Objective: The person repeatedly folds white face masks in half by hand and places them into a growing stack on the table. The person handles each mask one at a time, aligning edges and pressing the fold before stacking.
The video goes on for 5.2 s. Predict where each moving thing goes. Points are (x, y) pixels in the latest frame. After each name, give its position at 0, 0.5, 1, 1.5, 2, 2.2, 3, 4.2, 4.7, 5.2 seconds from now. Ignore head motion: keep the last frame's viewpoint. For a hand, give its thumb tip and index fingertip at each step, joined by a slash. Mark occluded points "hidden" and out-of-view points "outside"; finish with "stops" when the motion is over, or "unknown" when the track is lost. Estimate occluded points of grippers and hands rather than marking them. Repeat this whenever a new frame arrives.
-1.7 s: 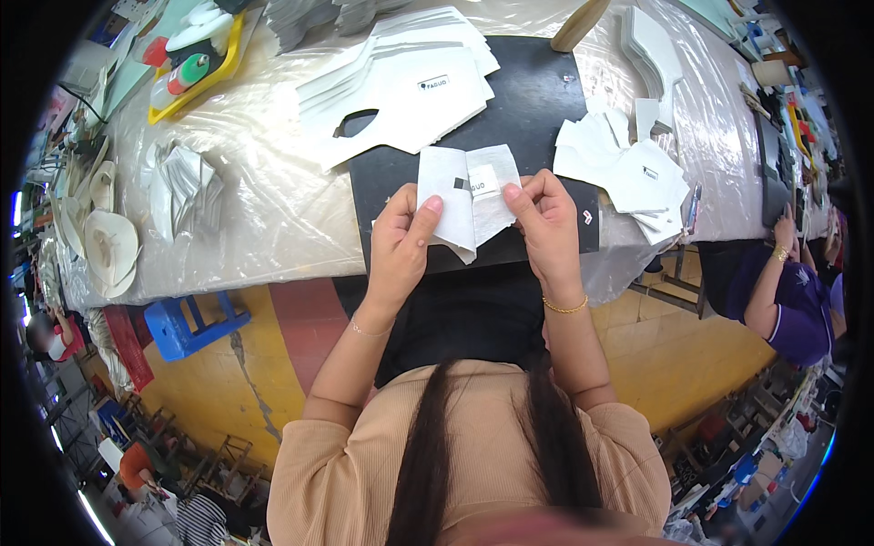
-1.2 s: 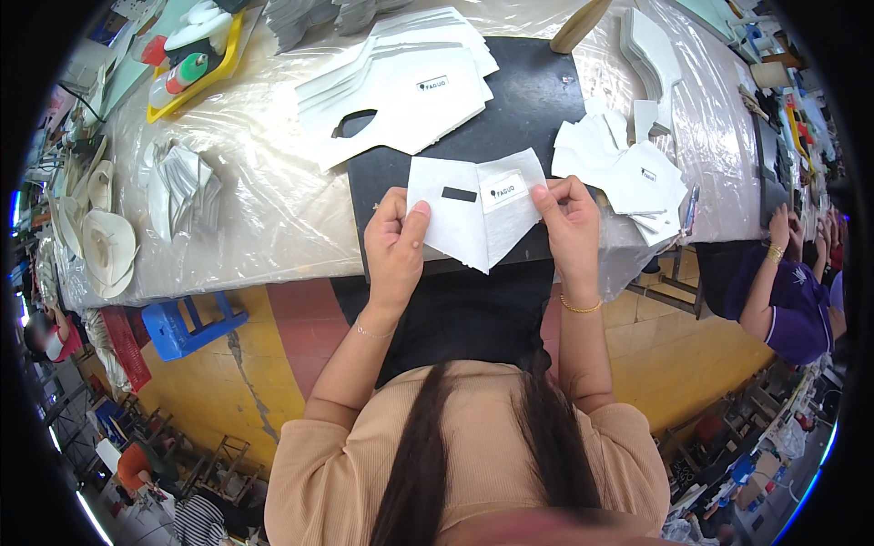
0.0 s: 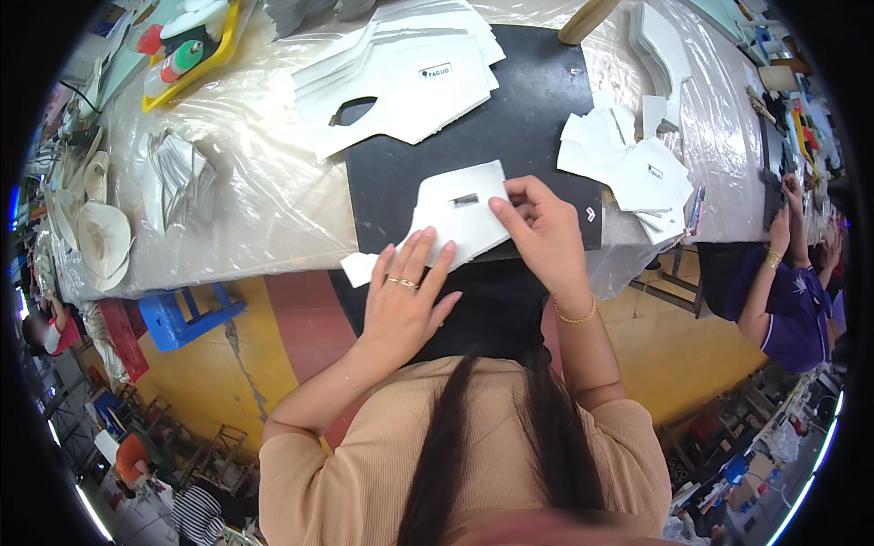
white mask piece with logo label: (457, 213) (423, 212) (421, 238) (409, 232) (433, 212) (433, 212) (444, 209) stops
left hand: (450, 297)/(449, 244) (414, 223)/(411, 222) (414, 236)/(418, 233) (360, 231)/(376, 219) (404, 219)/(419, 218) (411, 214)/(428, 214) (442, 240)/(428, 222) (455, 257)/(448, 211) (460, 255)/(461, 210) (464, 255)/(463, 208)
right hand: (492, 201)/(499, 194) (435, 257)/(426, 241) (440, 215)/(453, 178) (450, 199)/(473, 188) (501, 196)/(504, 156) (484, 213)/(458, 182) (468, 203)/(477, 189) (479, 204)/(487, 198) (486, 199)/(497, 188) (491, 195)/(500, 163)

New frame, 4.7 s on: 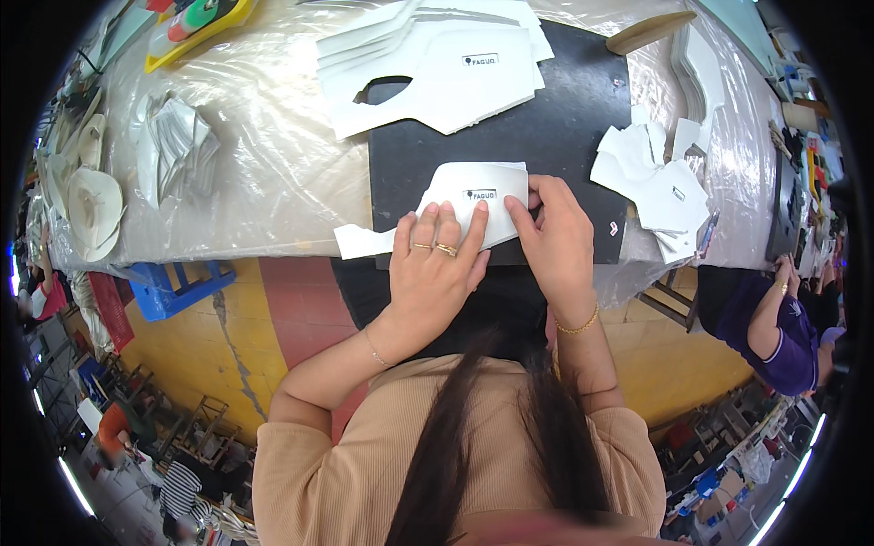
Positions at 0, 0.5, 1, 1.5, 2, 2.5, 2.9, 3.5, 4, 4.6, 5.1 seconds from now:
white mask piece with logo label: (467, 202) (470, 201) (488, 196) (483, 193) (488, 192) (481, 202) (494, 206) (509, 240) (513, 245) (516, 247) (544, 234)
left hand: (476, 253)/(485, 208) (480, 253)/(487, 206) (491, 249)/(496, 202) (492, 247)/(498, 201) (488, 250)/(495, 201) (458, 267)/(434, 209) (468, 233)/(448, 192) (494, 248)/(489, 228) (501, 247)/(496, 230) (504, 250)/(498, 230) (466, 199)/(466, 185)
right hand: (512, 199)/(524, 189) (517, 196)/(532, 165) (531, 216)/(517, 176) (530, 211)/(510, 166) (525, 266)/(505, 220) (539, 229)/(562, 186) (519, 226)/(559, 177) (517, 242)/(560, 161) (523, 248)/(561, 168) (534, 246)/(569, 168) (598, 228)/(628, 174)

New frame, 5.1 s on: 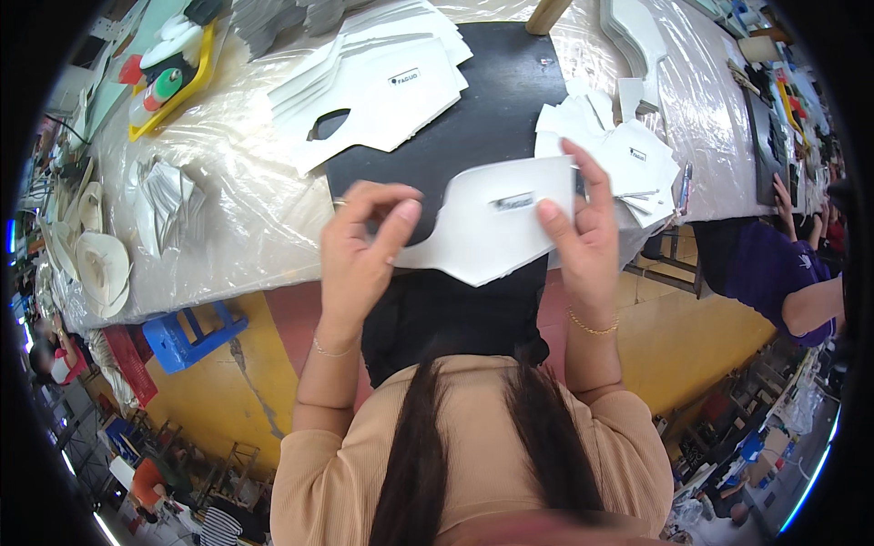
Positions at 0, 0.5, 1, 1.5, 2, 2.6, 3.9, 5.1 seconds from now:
white mask piece with logo label: (494, 221) (627, 157) stops
white mask piece with logo label: (393, 94) (395, 94) (443, 198) (430, 184) (432, 190) (426, 188) (437, 191) (438, 195)
left hand: (411, 204)/(411, 191) (397, 124)/(353, 94) (408, 198)/(399, 201) (464, 238)/(462, 186) (455, 232)/(453, 201) (444, 223)/(443, 216) (401, 204)/(398, 207) (432, 220)/(430, 214)
right hand: (543, 203)/(566, 144) (684, 180)/(710, 167) (493, 195)/(493, 169) (484, 198)/(473, 185) (471, 214)/(469, 205) (464, 218)/(464, 210) (489, 187)/(484, 193) (462, 182)/(489, 191)

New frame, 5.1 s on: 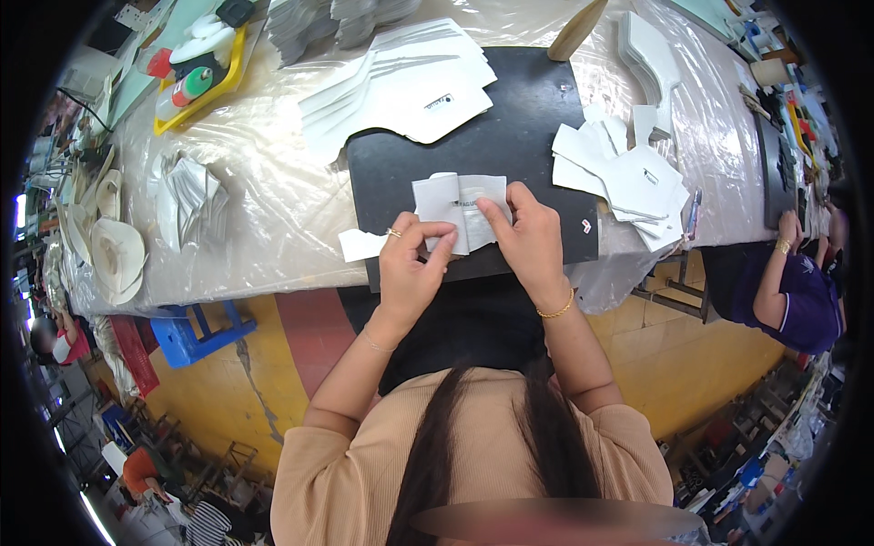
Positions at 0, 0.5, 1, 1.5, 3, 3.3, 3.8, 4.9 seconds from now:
white mask piece with logo label: (457, 212) (465, 212) (483, 226) stops
left hand: (451, 236)/(449, 230) (440, 240)/(439, 226) (474, 271)/(464, 226) (471, 286)/(468, 233) (482, 277)/(488, 234) (482, 279)/(488, 235) (489, 287)/(507, 239) (477, 286)/(502, 240)
right hand: (481, 201)/(506, 211) (518, 185)/(541, 160) (526, 207)/(518, 200) (513, 234)/(519, 218) (518, 238)/(526, 225) (517, 236)/(525, 225) (516, 234)/(532, 207) (489, 204)/(522, 158)

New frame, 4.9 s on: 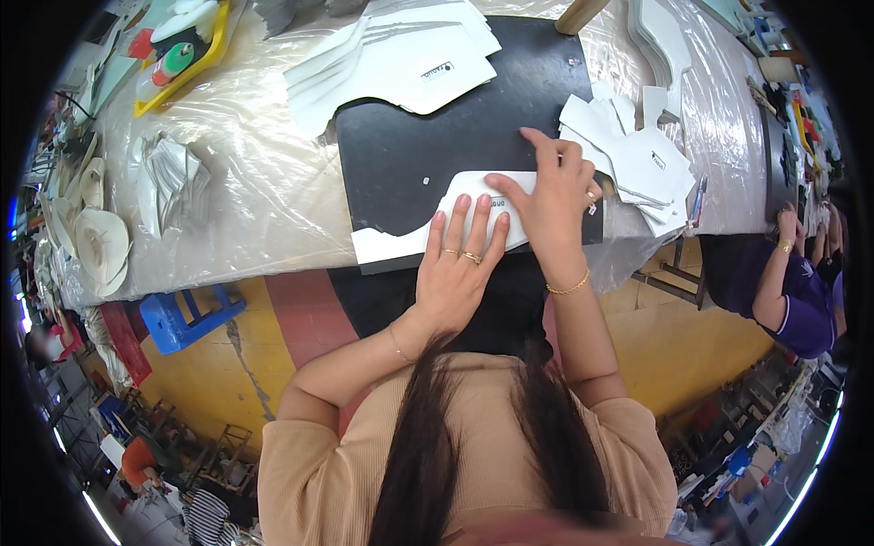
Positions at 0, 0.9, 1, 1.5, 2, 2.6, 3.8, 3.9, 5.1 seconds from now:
white mask piece with logo label: (481, 207) (483, 208) (483, 209) (463, 216) (436, 228) (646, 169) stops
white mask piece with logo label: (419, 74) (419, 74) (419, 74) (419, 74) (419, 74) (434, 97) (427, 147) (428, 148) (447, 155)
fanned stack of white mask pieces: (391, 44) (391, 44) (391, 44) (391, 44) (391, 44) (416, 48) (397, 79) stops
left hand: (474, 266)/(502, 219) (482, 281)/(490, 217) (482, 282)/(485, 216) (452, 276)/(439, 209) (413, 68)/(353, 5) (422, 88)/(376, 24) (470, 216)/(467, 179) (468, 213)/(467, 183) (483, 213)/(488, 206)
right hand: (488, 180)/(525, 133) (494, 247)/(516, 201) (478, 268)/(495, 216) (492, 239)/(537, 187) (472, 218)/(480, 180) (662, 185)/(694, 166) (486, 208)/(487, 188) (491, 206)/(487, 189) (507, 209)/(510, 202)

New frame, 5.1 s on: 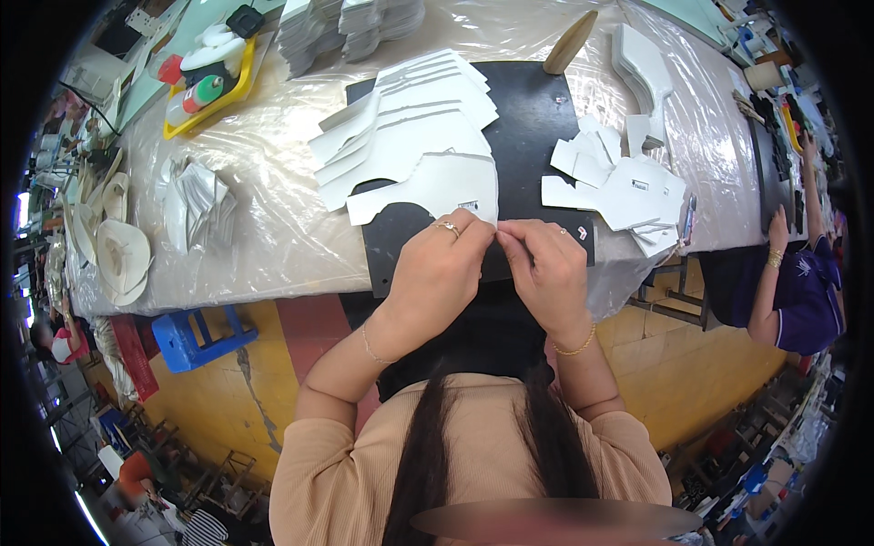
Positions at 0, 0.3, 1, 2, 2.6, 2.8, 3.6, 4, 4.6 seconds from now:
white mask piece with logo label: (448, 188) (462, 190) (497, 210) (461, 221) (450, 227) (463, 224) stops
left hand: (481, 240)/(485, 233) (479, 234)/(478, 230) (483, 235)/(479, 229) (432, 222)/(437, 213) (408, 231)/(421, 228) (435, 242)/(440, 246) (463, 266)/(461, 241) (457, 277)/(460, 246) (416, 241)/(406, 203)
right hand: (503, 236)/(505, 230) (512, 230)/(515, 228) (511, 217)/(522, 218) (485, 211)/(501, 218) (517, 193)/(541, 181) (512, 221)/(500, 211) (509, 221)/(515, 217) (504, 214)/(515, 214) (511, 232)/(520, 222)

